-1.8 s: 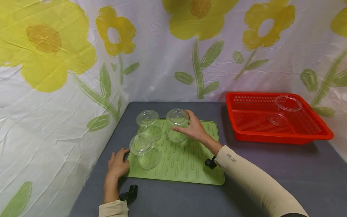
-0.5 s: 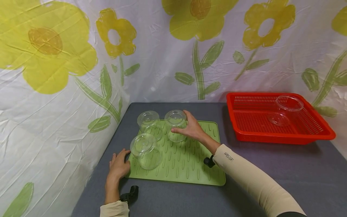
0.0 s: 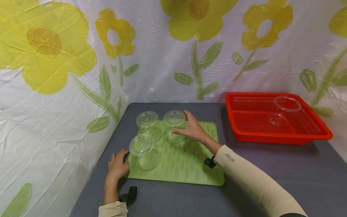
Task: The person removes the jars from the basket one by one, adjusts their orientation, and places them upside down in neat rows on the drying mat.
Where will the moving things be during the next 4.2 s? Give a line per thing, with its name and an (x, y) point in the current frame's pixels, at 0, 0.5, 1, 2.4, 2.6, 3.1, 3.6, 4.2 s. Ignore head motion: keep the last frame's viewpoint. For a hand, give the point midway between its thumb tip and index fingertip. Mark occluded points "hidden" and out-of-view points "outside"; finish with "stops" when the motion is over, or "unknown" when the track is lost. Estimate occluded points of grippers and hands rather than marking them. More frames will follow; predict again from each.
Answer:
right hand: (175, 119) (187, 116) (198, 116) (236, 105) (246, 101) (272, 95) (285, 97) (289, 99)

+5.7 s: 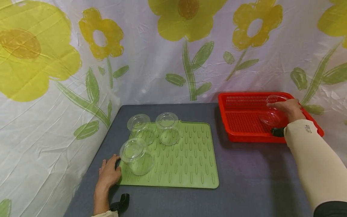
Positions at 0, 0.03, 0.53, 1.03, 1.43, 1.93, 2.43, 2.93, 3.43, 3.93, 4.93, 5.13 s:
clear plastic jar: (274, 111) (274, 111) (272, 106) (269, 101) (266, 98) (262, 99) (254, 103) (242, 111) (227, 127) (213, 142) (203, 140) (204, 141)
left hand: (117, 161) (117, 161) (117, 160) (117, 160) (118, 160) (115, 159) (101, 146) (148, 132) (198, 134) (204, 137) (194, 136) (194, 136)

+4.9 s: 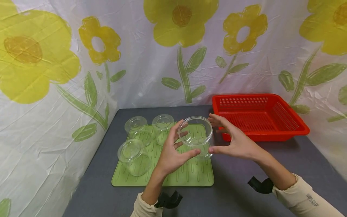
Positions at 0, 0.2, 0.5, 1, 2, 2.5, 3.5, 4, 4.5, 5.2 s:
clear plastic jar: (197, 137) (198, 138) (198, 139) (198, 140) (199, 145) (202, 144) (203, 143) (204, 143) (205, 142) (202, 143)
left hand: (188, 135) (188, 135) (188, 135) (187, 135) (197, 143) (193, 141) (189, 140) (189, 140) (189, 140) (196, 146)
right hand: (205, 132) (204, 134) (200, 137) (199, 139) (197, 147) (202, 142) (211, 135) (210, 134) (210, 133) (199, 137)

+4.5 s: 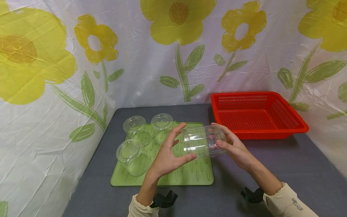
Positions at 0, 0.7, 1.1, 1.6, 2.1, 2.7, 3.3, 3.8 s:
clear plastic jar: (204, 142) (201, 143) (199, 143) (196, 141) (190, 138) (191, 131) (191, 127) hidden
left hand: (188, 139) (195, 145) (194, 145) (190, 142) (184, 137) (174, 135) (170, 141) unknown
right hand: (209, 132) (198, 136) (193, 136) (192, 134) (192, 132) (191, 126) (190, 121) unknown

